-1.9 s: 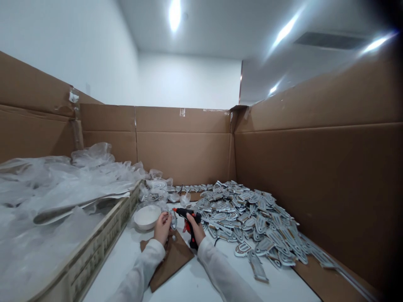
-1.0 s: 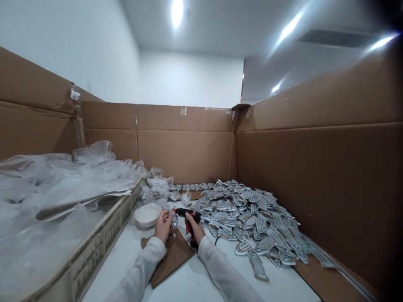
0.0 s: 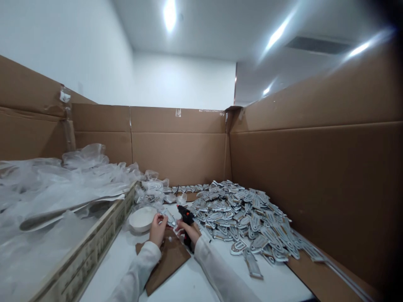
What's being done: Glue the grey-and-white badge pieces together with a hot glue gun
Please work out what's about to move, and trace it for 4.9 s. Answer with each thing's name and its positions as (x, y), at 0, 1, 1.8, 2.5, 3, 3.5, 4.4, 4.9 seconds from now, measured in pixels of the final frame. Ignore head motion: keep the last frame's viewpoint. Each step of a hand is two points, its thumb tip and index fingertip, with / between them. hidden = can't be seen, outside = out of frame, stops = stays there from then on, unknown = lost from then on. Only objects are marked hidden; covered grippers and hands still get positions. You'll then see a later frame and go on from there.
black and red hot glue gun: (186, 216) (218, 211) (192, 212) (191, 213) (197, 211) (185, 217) (182, 220) (183, 216)
grey-and-white badge piece: hidden (154, 248) (154, 248) (154, 248) (160, 242) (171, 232) stops
left hand: (169, 215)/(164, 217) (148, 220)/(149, 217) (159, 211)/(158, 205) (165, 216)/(166, 216) (167, 234)/(165, 229) (172, 219)/(173, 222) (176, 223)/(178, 222) (178, 226)/(178, 219)
right hand: (178, 221)/(178, 223) (208, 208)/(215, 210) (185, 214)/(185, 213) (183, 219)/(184, 214) (187, 216)/(191, 212) (177, 222)/(177, 223) (176, 224)/(178, 224) (177, 222)/(181, 219)

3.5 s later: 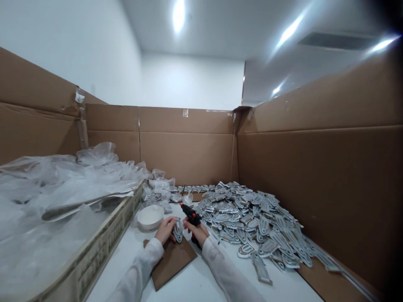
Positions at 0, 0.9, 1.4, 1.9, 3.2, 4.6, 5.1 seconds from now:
black and red hot glue gun: (192, 216) (189, 219) (190, 215) (190, 220) (190, 219) (207, 210) (197, 214)
grey-and-white badge piece: (178, 230) (181, 232) (181, 231) (173, 222) (174, 223) (175, 218) (172, 218)
left hand: (179, 218)/(179, 220) (182, 221)/(185, 220) (184, 225)/(185, 217) (174, 216)/(172, 210) (176, 217)/(174, 209) (177, 217)/(173, 211) (176, 215)/(164, 205)
right hand: (184, 221)/(184, 222) (183, 223)/(184, 222) (184, 221)/(187, 218) (186, 219)/(185, 223) (187, 218)/(187, 227) (201, 208)/(201, 212) (194, 210)/(192, 223)

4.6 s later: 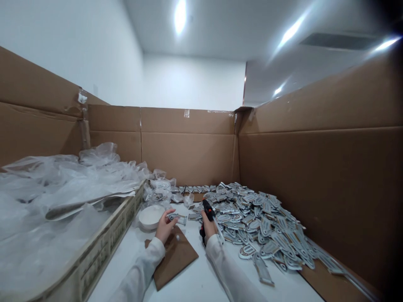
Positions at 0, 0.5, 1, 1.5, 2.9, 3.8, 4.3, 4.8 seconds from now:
black and red hot glue gun: (208, 211) (199, 214) (194, 218) (192, 219) (194, 218) (193, 218) (220, 208) (233, 214)
grey-and-white badge piece: (176, 218) (173, 218) (173, 218) (174, 219) (175, 219) (178, 218) (204, 202) hidden
left hand: (178, 218)/(175, 211) (177, 215)/(165, 205) (177, 216)/(175, 213) (177, 218)/(177, 216) (179, 219)/(178, 217) (179, 219)/(178, 220) (166, 216)/(170, 211) (156, 218)/(157, 216)
right hand: (202, 209)/(202, 213) (195, 211)/(193, 224) (191, 214)/(191, 231) (190, 216)/(191, 230) (193, 214)/(194, 228) (186, 222)/(188, 222) (210, 206)/(214, 209) (223, 207)/(229, 214)

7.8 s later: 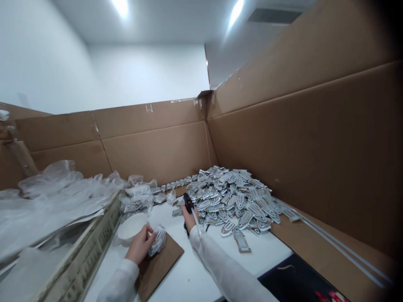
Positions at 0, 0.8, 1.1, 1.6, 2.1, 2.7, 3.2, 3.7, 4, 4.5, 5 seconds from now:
black and red hot glue gun: (188, 204) (186, 203) (186, 205) (182, 208) (172, 219) (168, 222) (168, 222) (168, 224) (171, 220) (177, 213) (177, 213)
small clear plastic bag: (157, 237) (138, 229) hidden hidden hidden hidden hidden hidden hidden hidden hidden
grey-and-white badge piece: (159, 242) (158, 242) (158, 242) (158, 242) (158, 242) (158, 242) (160, 245) (161, 245) (163, 240) (167, 224) (164, 219)
left hand: (156, 231)/(153, 234) (128, 210)/(126, 214) unknown
right hand: (183, 204)/(184, 208) (183, 205)/(183, 208) (180, 207)/(182, 211) (178, 211)/(180, 214) (168, 227)/(169, 222) (163, 233)/(163, 226) (162, 235)/(165, 234) (168, 237)/(164, 235) (169, 233)/(166, 231) (172, 223)/(173, 219) (169, 223)/(172, 219)

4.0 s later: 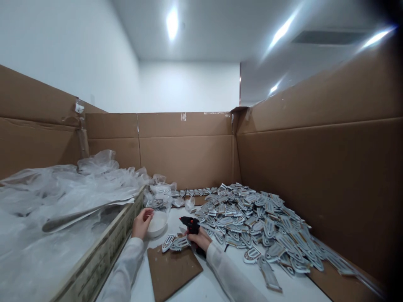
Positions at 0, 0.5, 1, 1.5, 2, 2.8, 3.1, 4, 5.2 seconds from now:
black and red hot glue gun: (191, 225) (199, 219) (198, 220) (197, 220) (196, 220) (193, 223) (193, 222) (193, 222) (208, 214)
grey-and-white badge piece: (181, 242) (186, 228) (184, 222) (183, 224) (182, 225) (177, 224) (177, 223) (177, 223) (180, 222)
left hand: (154, 213)/(153, 211) (152, 211)/(151, 209) (183, 224)/(181, 228) (182, 225)/(180, 229) (182, 224)/(179, 223) (180, 223)/(176, 220) (180, 223)/(177, 221) (182, 226)/(178, 221) (183, 226)/(180, 228)
right hand: (189, 238)/(186, 235) (192, 228)/(193, 225) (190, 228)/(192, 225) (188, 229)/(190, 225) (187, 229)/(189, 224) (191, 220)/(191, 237) (191, 220)/(192, 236) (190, 219)/(192, 234) (198, 216)/(200, 216)

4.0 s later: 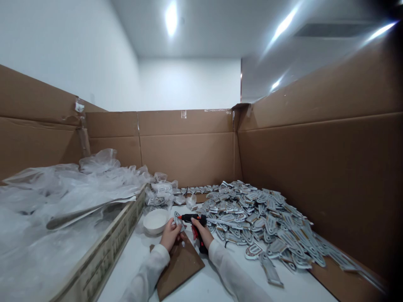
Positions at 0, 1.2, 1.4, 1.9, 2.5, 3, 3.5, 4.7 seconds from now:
black and red hot glue gun: (195, 220) (209, 212) (199, 216) (200, 216) (201, 216) (194, 220) (194, 220) (198, 219)
grey-and-white badge piece: (178, 221) (181, 220) (179, 220) (182, 220) (185, 233) (178, 227) stops
left hand: (183, 223)/(179, 219) (184, 223)/(182, 226) (183, 222)/(179, 224) (184, 222)/(182, 221) (187, 224)/(182, 228) (179, 219)/(175, 223) stops
right hand: (192, 217)/(194, 232) (199, 214)/(201, 214) (191, 220)/(191, 222) (190, 223)/(192, 223) (193, 217)/(193, 224) (191, 218)/(192, 235) (191, 217)/(194, 235) (194, 216)/(195, 228)

